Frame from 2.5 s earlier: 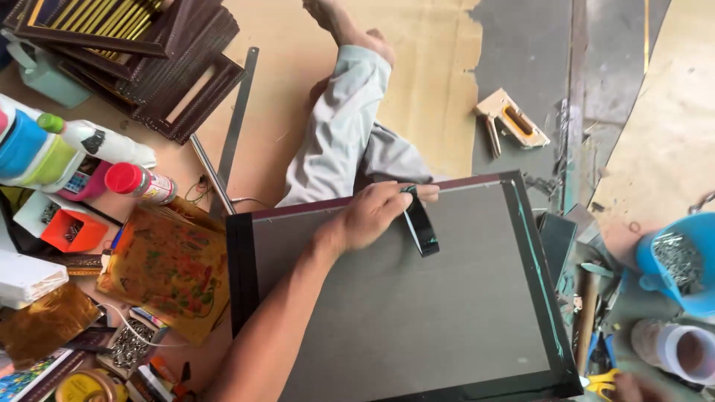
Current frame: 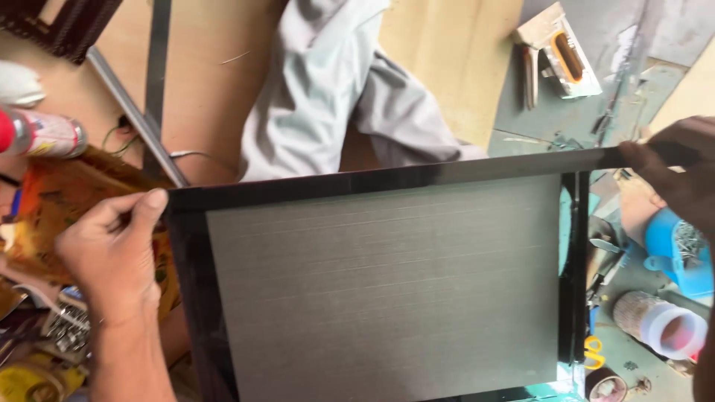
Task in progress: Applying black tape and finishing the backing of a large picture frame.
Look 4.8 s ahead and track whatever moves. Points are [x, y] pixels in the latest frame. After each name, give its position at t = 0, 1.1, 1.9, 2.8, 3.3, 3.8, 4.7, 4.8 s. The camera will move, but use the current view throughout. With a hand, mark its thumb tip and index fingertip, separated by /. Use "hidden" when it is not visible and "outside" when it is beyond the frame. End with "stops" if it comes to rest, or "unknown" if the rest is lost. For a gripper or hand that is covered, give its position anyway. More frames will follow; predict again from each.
large picture frame with grey backing: [385, 296] [417, 302] [382, 292] [393, 304] [418, 308] [369, 281] [398, 290] [398, 290]
roll of black tape: hidden hidden [655, 173] hidden hidden hidden [585, 180] [592, 188]
yellow-handled scissors: [591, 352] [591, 352] [591, 352] [591, 352] [591, 352] [591, 352] [608, 336] [603, 339]
left hand: [160, 196]/[151, 196] [158, 198]/[155, 200] [164, 193]/[156, 190] [157, 203]/[188, 196] [226, 203]/[230, 192] [154, 166]/[167, 159] [616, 178]/[574, 168] [621, 189]/[584, 180]

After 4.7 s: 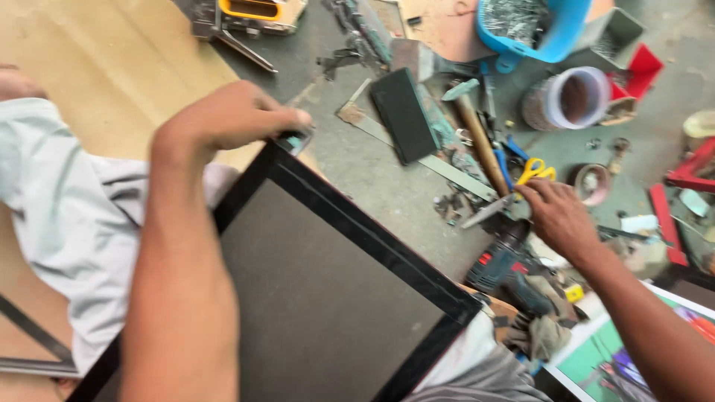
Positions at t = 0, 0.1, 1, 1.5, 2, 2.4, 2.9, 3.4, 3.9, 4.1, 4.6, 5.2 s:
large picture frame with grey backing: [285, 313] [285, 313] [285, 313] [285, 313] [285, 313] [285, 313] [233, 385] outside outside outside [232, 387] outside
roll of black tape: [293, 141] [294, 144] [299, 91] [285, 103] [283, 110] [202, 69] [37, 305] outside outside outside [214, 319] [300, 132]
yellow-handled scissors: [516, 190] [518, 194] [521, 236] [419, 233] [389, 227] [390, 210] hidden hidden hidden hidden hidden hidden
left hand: [300, 122]/[285, 135] [308, 130]/[297, 137] [314, 121]/[322, 106] [309, 124]/[321, 101] [310, 130]/[321, 110] [265, 78]/[266, 53] [151, 306]/[157, 290] outside outside outside outside outside
right hand: [538, 209]/[522, 186] [546, 206]/[524, 183] [520, 256]/[532, 264] [441, 255]/[423, 245] [405, 261]/[392, 248] [395, 248]/[396, 228] [292, 216]/[281, 182] outside outside outside/[274, 373] unknown

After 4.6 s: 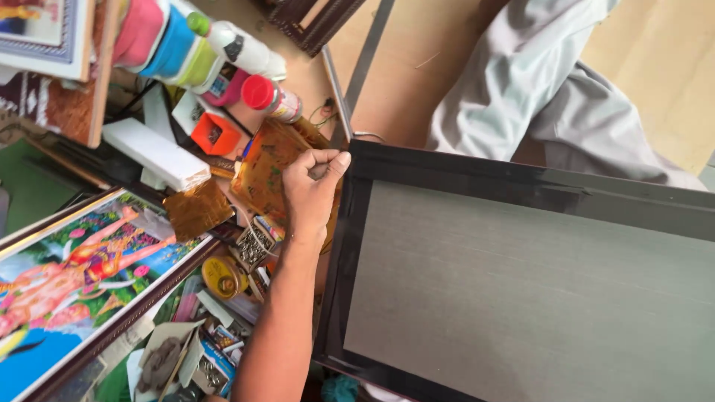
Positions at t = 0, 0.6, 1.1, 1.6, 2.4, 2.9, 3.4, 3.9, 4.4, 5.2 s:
large picture frame with grey backing: [531, 290] [504, 284] [509, 279] [512, 288] [508, 265] [543, 270] [593, 278] stops
yellow-handled scissors: hidden hidden hidden hidden hidden [682, 301] [682, 301] [664, 346] [670, 348] [667, 305]
left hand: [346, 156]/[342, 159] [362, 148]/[352, 147] [363, 154]/[354, 150] [346, 146]/[351, 133] [376, 140]/[376, 120] [336, 132]/[340, 120] [344, 87]/[342, 78] outside/[686, 132] outside outside

